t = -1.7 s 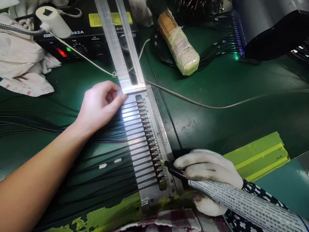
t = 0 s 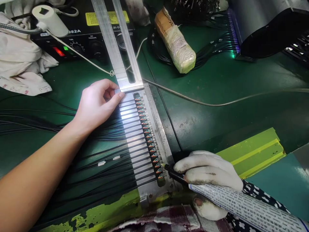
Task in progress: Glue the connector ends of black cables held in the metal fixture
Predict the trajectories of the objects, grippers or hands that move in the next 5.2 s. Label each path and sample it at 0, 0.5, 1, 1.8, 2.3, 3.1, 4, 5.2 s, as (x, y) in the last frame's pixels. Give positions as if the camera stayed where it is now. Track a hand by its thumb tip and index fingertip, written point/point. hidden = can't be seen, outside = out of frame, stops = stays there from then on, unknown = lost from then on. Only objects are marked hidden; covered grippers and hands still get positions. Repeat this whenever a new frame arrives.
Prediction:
glue dispenser syringe: (237, 204) (234, 201) (234, 200) (243, 223) (244, 223) (245, 224) (242, 219) outside
right hand: (197, 197)/(184, 183) (193, 195)/(184, 182) (193, 194)/(184, 181) (200, 215)/(186, 193) (202, 214)/(187, 194) (205, 215)/(188, 196) (200, 209)/(188, 193) outside/(193, 207)

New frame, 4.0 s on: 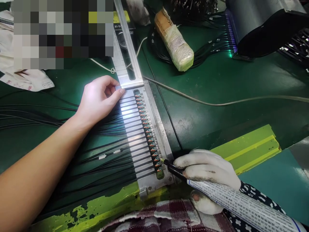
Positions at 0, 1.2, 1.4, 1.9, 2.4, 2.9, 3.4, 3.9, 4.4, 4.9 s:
glue dispenser syringe: (234, 201) (242, 220) (241, 218) (241, 219) (243, 220) (240, 216) (239, 214) (242, 219) (249, 228) outside
right hand: (195, 195)/(185, 181) (210, 221)/(190, 194) (205, 216)/(187, 190) (194, 210)/(188, 192) (192, 210)/(188, 192) (192, 212)/(187, 190) (200, 217)/(186, 189) (198, 209)/(186, 191) (201, 215)/(191, 196) (201, 220)/(191, 201)

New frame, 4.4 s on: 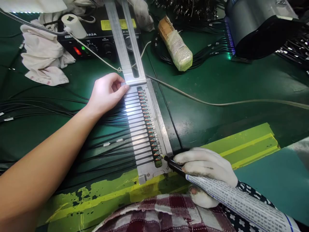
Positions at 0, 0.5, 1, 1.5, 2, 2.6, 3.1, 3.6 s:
glue dispenser syringe: (232, 198) (233, 205) (233, 204) (232, 203) (230, 199) (230, 198) (231, 199) (232, 201)
right hand: (191, 190)/(184, 175) (191, 193)/(183, 180) (194, 194)/(184, 181) (197, 195)/(185, 181) (190, 190)/(183, 178) (189, 188)/(182, 176) (194, 191)/(184, 179) (198, 193)/(185, 181)

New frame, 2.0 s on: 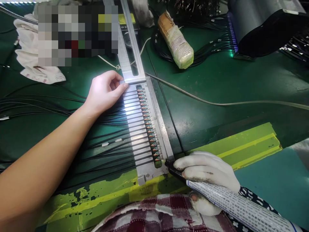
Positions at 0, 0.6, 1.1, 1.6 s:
right hand: (191, 193)/(183, 180) (189, 191)/(182, 178) (195, 194)/(184, 181) (199, 197)/(185, 183)

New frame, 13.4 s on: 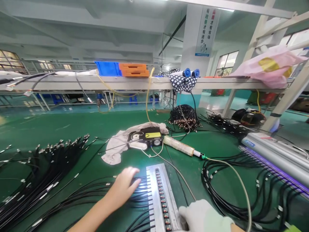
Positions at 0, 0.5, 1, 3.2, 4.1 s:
slotted metal fixture lid: (163, 197) (163, 163) hidden (158, 144) (158, 144)
bunch of black cables: (99, 191) (99, 191) (99, 191) (111, 193) (102, 191)
left hand: (137, 177)/(138, 173) (149, 167)/(150, 168) (151, 166)/(153, 167) (109, 207)/(105, 198) unknown
right hand: outside/(181, 225) (173, 166)/(171, 166) unknown

